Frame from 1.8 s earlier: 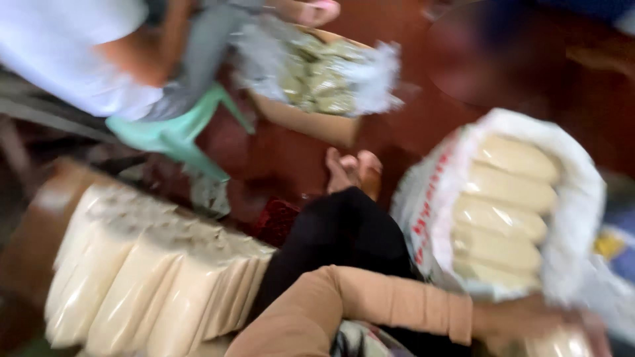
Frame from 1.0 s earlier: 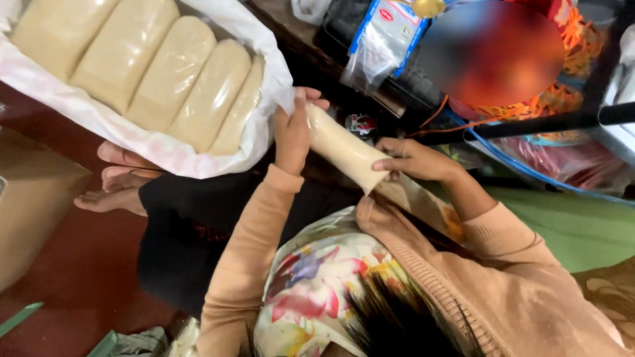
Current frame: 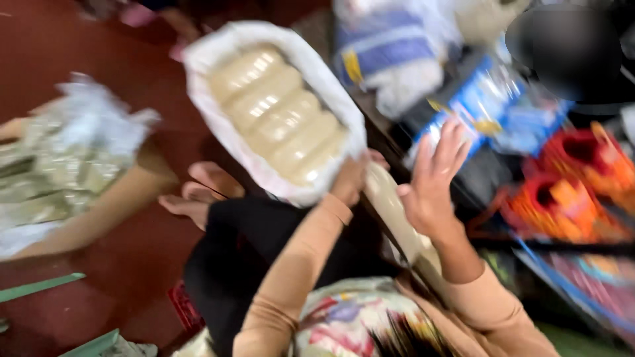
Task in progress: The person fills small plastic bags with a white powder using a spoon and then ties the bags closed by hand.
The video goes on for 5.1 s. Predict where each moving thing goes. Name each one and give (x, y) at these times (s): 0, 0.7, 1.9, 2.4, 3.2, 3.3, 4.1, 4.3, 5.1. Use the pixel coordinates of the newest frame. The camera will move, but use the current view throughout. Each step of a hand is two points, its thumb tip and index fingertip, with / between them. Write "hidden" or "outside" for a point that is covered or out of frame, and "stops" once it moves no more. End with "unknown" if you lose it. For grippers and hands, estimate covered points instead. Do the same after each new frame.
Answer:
clear plastic bag of cream-colored powder: (387, 198) (386, 211) (419, 222) (426, 208) (409, 200) (413, 196) (408, 213) (413, 207) (416, 194)
left hand: (368, 151)/(384, 156) (370, 150)/(378, 158) (436, 181)/(446, 194) (465, 247)/(440, 176) (423, 197)/(403, 168) (426, 197)/(406, 166) (437, 205)/(421, 182) (439, 203)/(426, 173) (458, 206)/(453, 195)
right hand: (387, 189)/(408, 135) (371, 182)/(377, 142) (405, 228)/(415, 184) (392, 227)/(398, 185) (414, 189)/(419, 177) (425, 171)/(429, 165) (397, 207)/(406, 199) (414, 188)/(414, 179) (418, 120)/(434, 108)

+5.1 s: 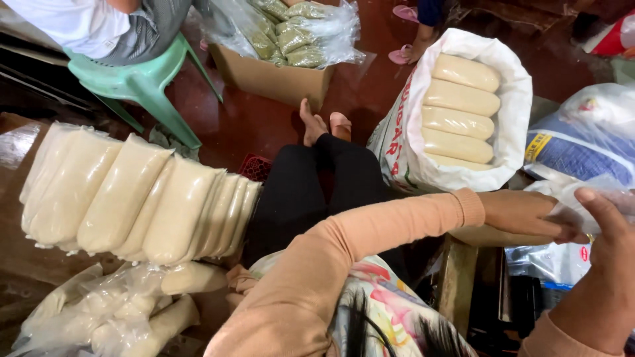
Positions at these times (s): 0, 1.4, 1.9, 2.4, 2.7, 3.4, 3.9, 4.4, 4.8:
clear plastic bag of cream-colored powder: (526, 232) (511, 250) (530, 257) (519, 243) (545, 253) (528, 245) (537, 249) (546, 244) (534, 250)
left hand: (582, 236)/(570, 246) (573, 235)/(527, 251) (588, 255)/(546, 251) (555, 246)/(527, 250) (573, 250)/(552, 251) (577, 247)/(569, 244) (568, 239)/(567, 241) (562, 224)/(557, 230) (544, 223)/(537, 226)
right hand: (585, 189)/(608, 196) (579, 278)/(594, 213) (599, 220)/(590, 226) outside (627, 252)/(585, 239) (620, 261)/(621, 271) (521, 254)/(511, 255) (526, 241)/(513, 238) (560, 222)/(535, 203)

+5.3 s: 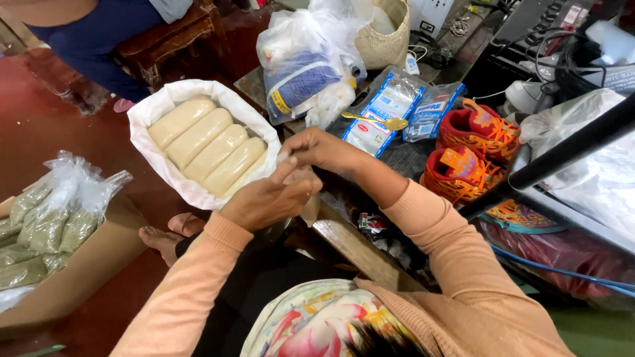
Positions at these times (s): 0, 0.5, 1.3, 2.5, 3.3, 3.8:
left hand: (295, 175)/(295, 184) (304, 174)/(307, 171) (296, 181)/(297, 180) (313, 186)/(309, 181) (298, 175)/(308, 182) (297, 167)/(304, 178)
right hand: (285, 163)/(278, 166) (310, 164)/(307, 164) (304, 180)/(301, 179) (322, 184)/(333, 176) (312, 178)/(308, 182) (309, 181)/(303, 176)

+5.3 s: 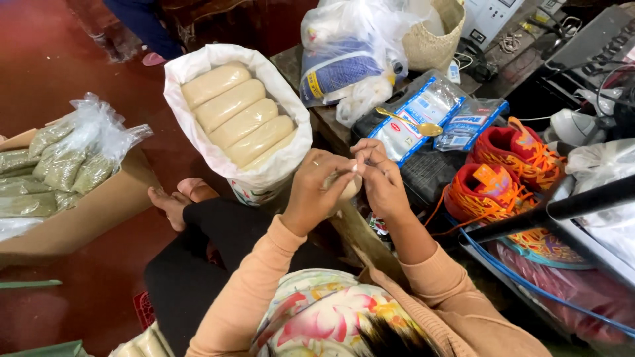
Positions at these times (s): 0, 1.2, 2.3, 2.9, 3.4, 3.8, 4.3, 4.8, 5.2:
left hand: (353, 173)/(353, 165) (343, 168)/(345, 162) (342, 171)/(347, 168) (338, 174)/(344, 159) (340, 173)/(341, 161) (342, 165)/(346, 159) (346, 170)/(349, 166) (348, 171)/(348, 162) (349, 171)/(347, 175)
right hand: (358, 166)/(357, 169) (350, 166)/(348, 167) (353, 170)/(352, 164) (346, 164)/(343, 165) (345, 163)/(341, 163) (351, 162)/(349, 154) (337, 196)/(345, 159) (353, 167)/(353, 161) (356, 172)/(355, 172)

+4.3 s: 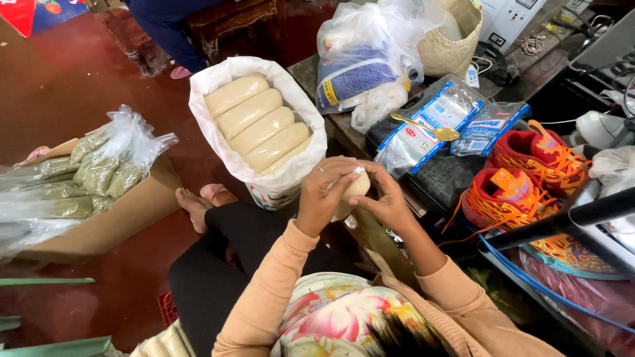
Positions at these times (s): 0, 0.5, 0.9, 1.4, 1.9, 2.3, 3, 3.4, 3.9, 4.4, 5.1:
left hand: (357, 175)/(360, 170) (359, 175)/(359, 167) (360, 176)/(358, 179) (354, 178)/(351, 164) (355, 182)/(361, 176) (354, 177)/(355, 169) (357, 181)/(359, 179) (362, 186)/(361, 181) (356, 178)/(359, 169) (370, 199)/(357, 162) (359, 215)/(335, 175)
right hand: (350, 200)/(357, 164) (365, 171)/(364, 166) (367, 176)/(366, 176) (363, 175)/(361, 177) (358, 174)/(353, 177) (362, 170)/(359, 167) (338, 212)/(353, 172) (339, 209)/(357, 175) (337, 209)/(349, 177) (336, 214)/(345, 182) (359, 179)/(363, 164)

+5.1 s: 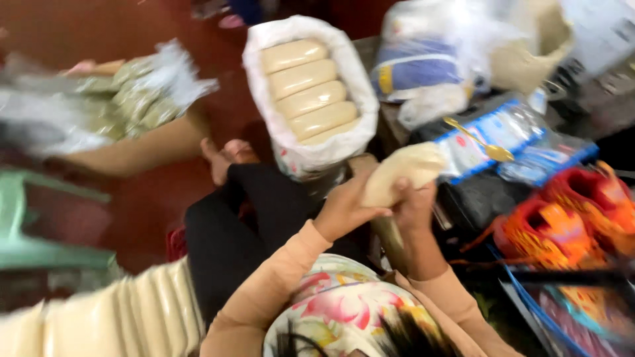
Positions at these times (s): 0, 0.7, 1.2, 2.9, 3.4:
clear plastic bag of cream-colored powder: (400, 177) (373, 165) (277, 177) hidden hidden
left hand: (395, 210)/(380, 163) (371, 202)/(352, 154) (299, 203)/(267, 160) unknown
right hand: (400, 174)/(407, 160) (369, 187)/(366, 165) (315, 191)/(303, 153) (38, 318)/(36, 310) (234, 193)/(229, 179)

